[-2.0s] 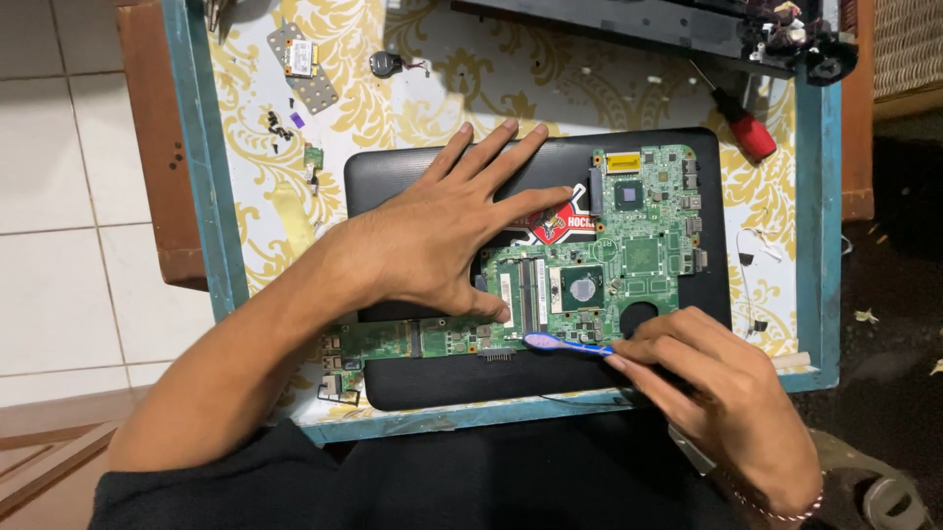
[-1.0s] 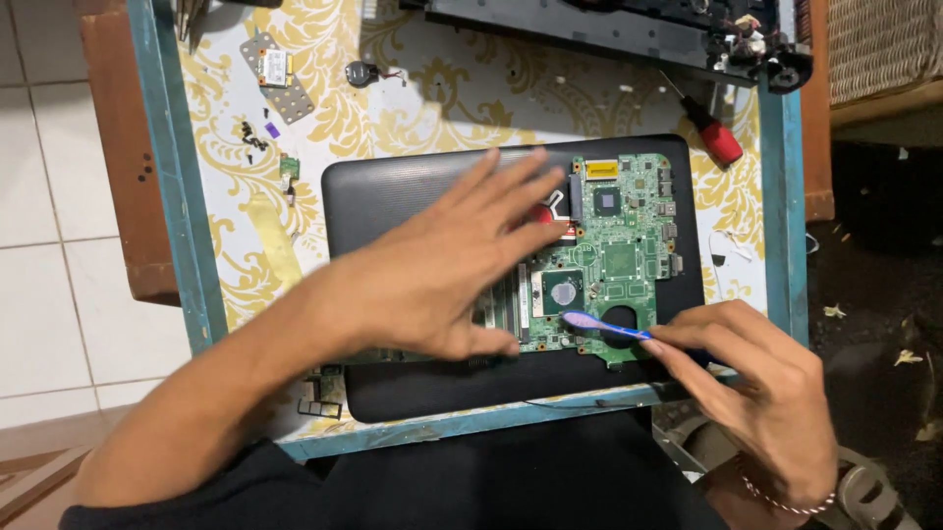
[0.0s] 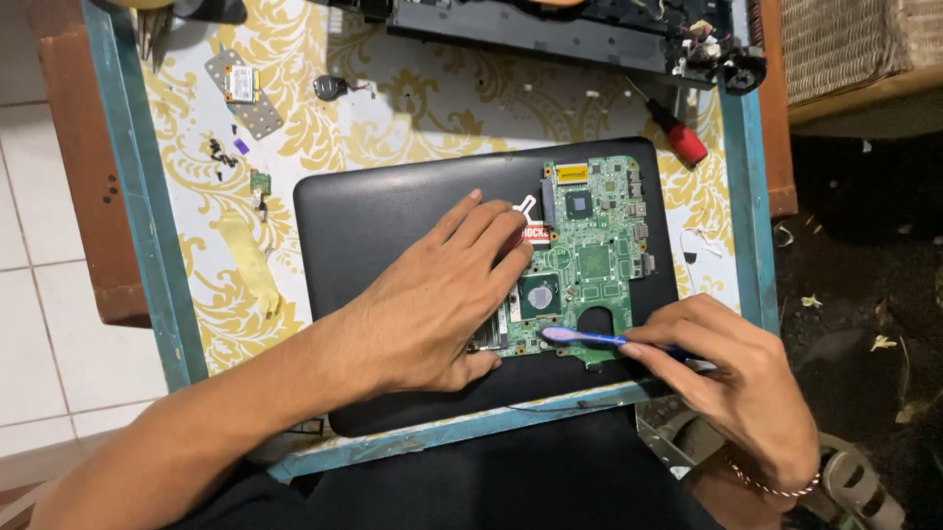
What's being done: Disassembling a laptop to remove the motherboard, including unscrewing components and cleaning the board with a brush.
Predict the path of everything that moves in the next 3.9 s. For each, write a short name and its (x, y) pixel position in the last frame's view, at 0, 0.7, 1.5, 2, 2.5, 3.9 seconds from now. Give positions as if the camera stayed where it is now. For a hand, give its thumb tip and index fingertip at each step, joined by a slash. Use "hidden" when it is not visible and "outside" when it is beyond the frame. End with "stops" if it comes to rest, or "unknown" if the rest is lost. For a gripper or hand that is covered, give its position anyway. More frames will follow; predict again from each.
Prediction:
blue toothbrush: (639, 344) (663, 310) (656, 282) (655, 271) (677, 252) (704, 232)
left hand: (495, 366)/(524, 247) (494, 367)/(513, 262) (496, 366)/(521, 248) (496, 367)/(524, 246) (497, 368)/(522, 246) (495, 370)/(551, 254)
right hand: (626, 355)/(626, 342) (653, 331)/(655, 306) (647, 296)/(648, 275) (644, 284)/(648, 266) (669, 267)/(678, 251) (692, 240)/(702, 228)

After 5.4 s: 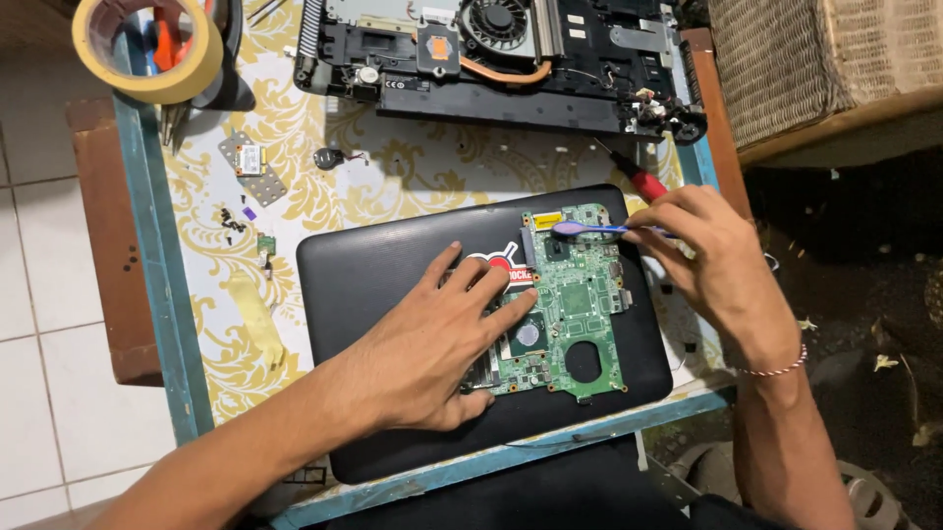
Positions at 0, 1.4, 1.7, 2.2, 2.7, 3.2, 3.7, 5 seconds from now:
blue toothbrush: (639, 231) (672, 235) (661, 241) stops
green laptop motherboard: (528, 334) (528, 334) (529, 334) (553, 294) (512, 259) (537, 289) (552, 289) (538, 290)
left hand: (491, 408)/(534, 295) (509, 398)/(535, 289) (509, 396)/(537, 290) (546, 348)/(568, 270) (367, 270)/(444, 216) (453, 251)/(490, 248) (492, 297)/(489, 230) (465, 271)/(469, 270)
right hand: (629, 246)/(631, 226) (672, 240)/(681, 231) (639, 236)/(642, 204) (689, 239)/(646, 210) (670, 283)/(648, 257) (667, 289)/(667, 262) (674, 304)/(664, 318) (658, 299)/(654, 303)

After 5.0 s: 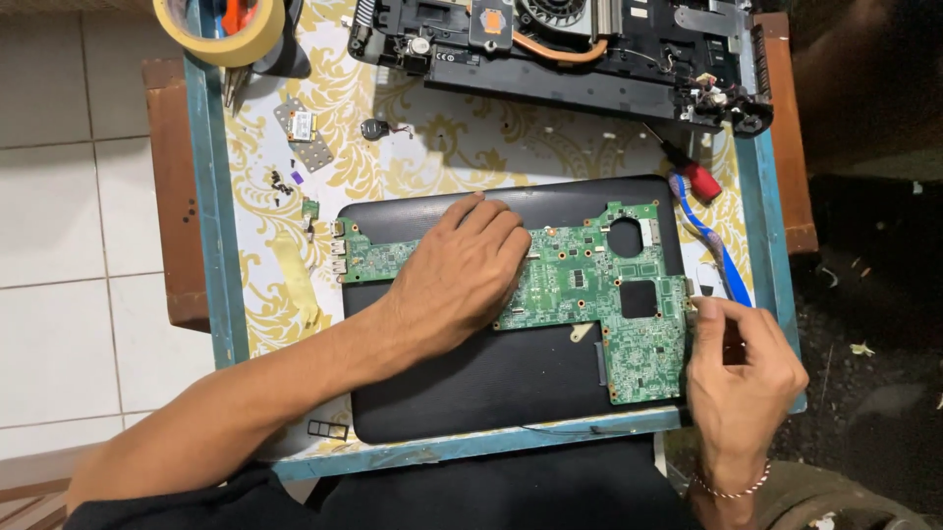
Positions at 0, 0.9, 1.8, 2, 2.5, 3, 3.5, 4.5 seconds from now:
screwdriver with red and black handle: (684, 163) (688, 162) (701, 173) (721, 167) (778, 184) (809, 169) (779, 164) (735, 185)
cooling fan with copper heat pipe: (557, 7) (557, 7) (557, 7) (557, 7) (557, 7) (557, 7) (557, 7) outside
left hand: (506, 252)/(510, 251) (446, 229)/(463, 191) (464, 288)/(453, 230) (466, 287)/(451, 235) (483, 291)/(452, 232) (441, 155)/(415, 143) (487, 99)/outside (585, 76)/outside
right hand: (707, 299)/(701, 304) (701, 203)/(706, 165) (712, 195)/(705, 161) (742, 185)/(726, 157) (824, 181)/(783, 188) (844, 173)/(792, 193) (790, 182)/(781, 187) (745, 198)/(751, 203)

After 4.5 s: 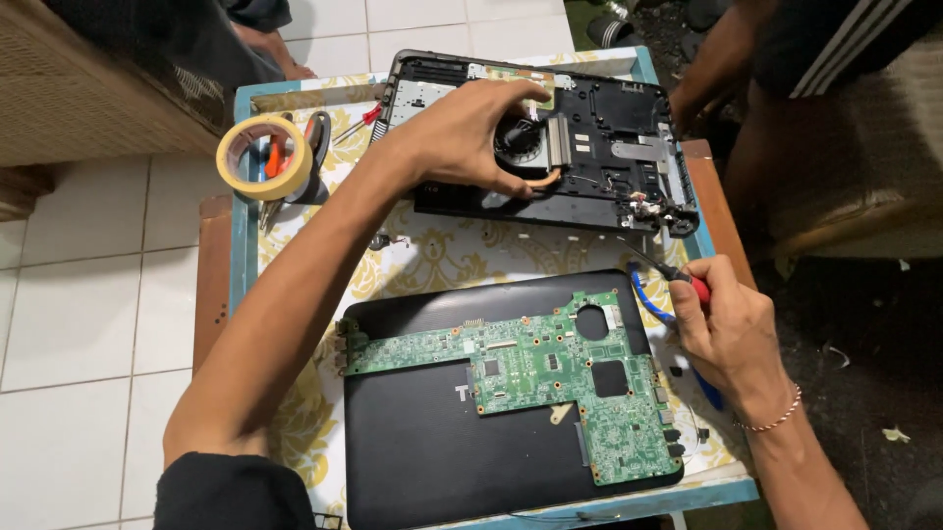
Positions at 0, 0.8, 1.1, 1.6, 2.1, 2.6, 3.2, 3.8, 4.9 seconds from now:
screwdriver with red and black handle: (676, 275) (676, 278) (678, 275) (680, 275) (722, 259) (709, 253) (707, 174) (721, 156) (736, 97)
black open laptop chassis: (542, 147) (542, 147) (542, 147) (542, 147) (542, 147) (542, 147) (537, 141) (537, 137) (549, 19)
cooling fan with copper heat pipe: (520, 138) (498, 121) (495, 122) (487, 125) stops
left hand: (530, 200)/(545, 95) (509, 182)/(526, 80) (506, 183)/(520, 90) (494, 186)/(516, 101) (438, 91)/(423, 38) (336, 188)/(297, 105) (391, 160)/(385, 133) (392, 122)/(391, 116) outside
right hand: (676, 288)/(688, 291) (672, 287)/(689, 292) (674, 285)/(687, 291) (672, 284)/(686, 290) (728, 259)/(720, 271) (721, 252)/(717, 268) (669, 188)/(695, 199) (674, 169)/(699, 176) outside

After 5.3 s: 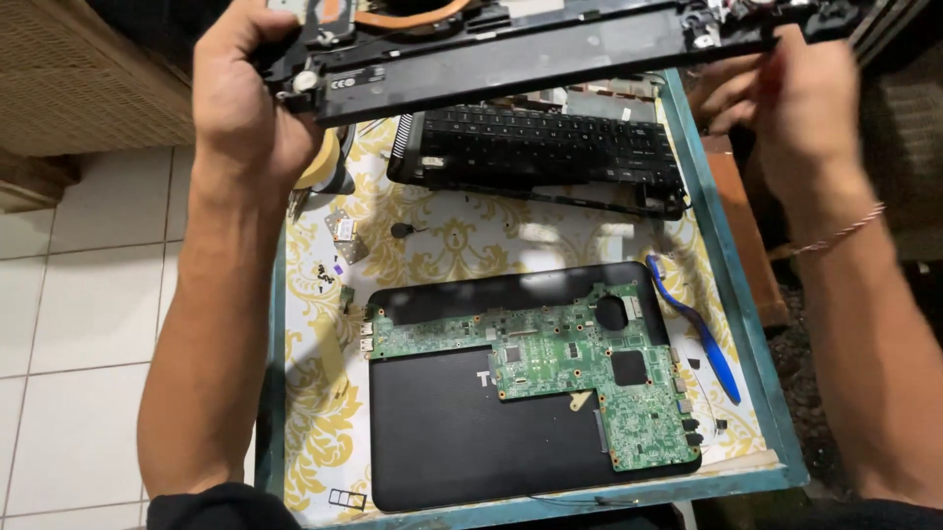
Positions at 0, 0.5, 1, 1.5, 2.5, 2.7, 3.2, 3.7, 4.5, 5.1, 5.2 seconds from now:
green laptop motherboard: (569, 352) (569, 352) (569, 352) (569, 352) (569, 352) (569, 352) (569, 352) (566, 352) (563, 329) (575, 299) (573, 295)
screwdriver with red and black handle: (775, 66) (630, 126) (757, 82) (725, 131) (745, 156) (760, 167) (753, 263) (722, 373) (791, 384) (652, 408) (658, 395)
black open laptop chassis: (545, 18) (445, 22) (513, 69) (545, 130) (549, 139) stops
small square metal bracket: (579, 399) (579, 399) (579, 399) (579, 399) (579, 399) (579, 399) (579, 399) (579, 399) (579, 399) (579, 399) (581, 379)
left hand: (289, 9)/(282, 25) (229, 29)/(223, 32) (352, 98)/(354, 73) (404, 140)/(398, 124) (430, 135)/(392, 122) (460, 142)/(420, 105) (535, 307)/(521, 287) (545, 405)/(539, 300) (538, 364)/(544, 298) (531, 303)/(541, 292) (532, 302)/(540, 291)
right hand: (779, 32)/(732, 79) (598, 193)/(640, 144) (727, 93)/(719, 113) (685, 151)/(713, 160) (724, 153)/(747, 180) (726, 166)/(753, 179) (761, 269)/(757, 294) (716, 377)/(725, 368) (798, 395)/(764, 389) (623, 419)/(658, 394) (585, 418)/(613, 362)

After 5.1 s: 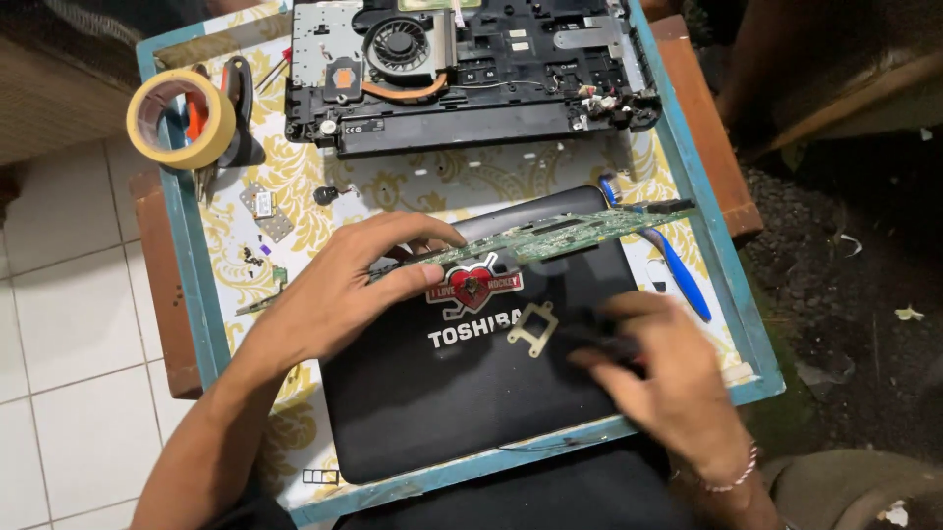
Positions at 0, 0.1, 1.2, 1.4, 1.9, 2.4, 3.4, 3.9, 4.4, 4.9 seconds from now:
green laptop motherboard: (508, 244) (505, 240) (493, 259) (516, 267) (510, 299) (524, 299) (518, 319) (516, 339) stops
screwdriver with red and black handle: (611, 346) (616, 331) (671, 161) (687, 160) (706, 240) (685, 227) (644, 240) (547, 202) (556, 186) (566, 176)
small square metal bracket: (533, 328) (536, 326) (618, 220) (634, 200) (634, 200) (634, 200) (634, 200) hidden hidden hidden
left hand: (439, 264)/(460, 246) (439, 263)/(459, 245) (410, 272)/(421, 261) (414, 277)/(439, 278) (432, 276)/(462, 251) (470, 324)/(452, 275) (480, 385)/(455, 311) (487, 414)/(473, 310) (486, 406)/(467, 318) (489, 405)/(466, 306)
right hand: (582, 361)/(616, 330) (544, 367)/(565, 304) (648, 173)/(647, 183) (659, 166)/(645, 149) (637, 249)/(681, 273) (624, 246)/(664, 255) (605, 252)/(635, 256) (524, 227)/(562, 224) (534, 206)/(559, 209) (559, 179)/(556, 183)

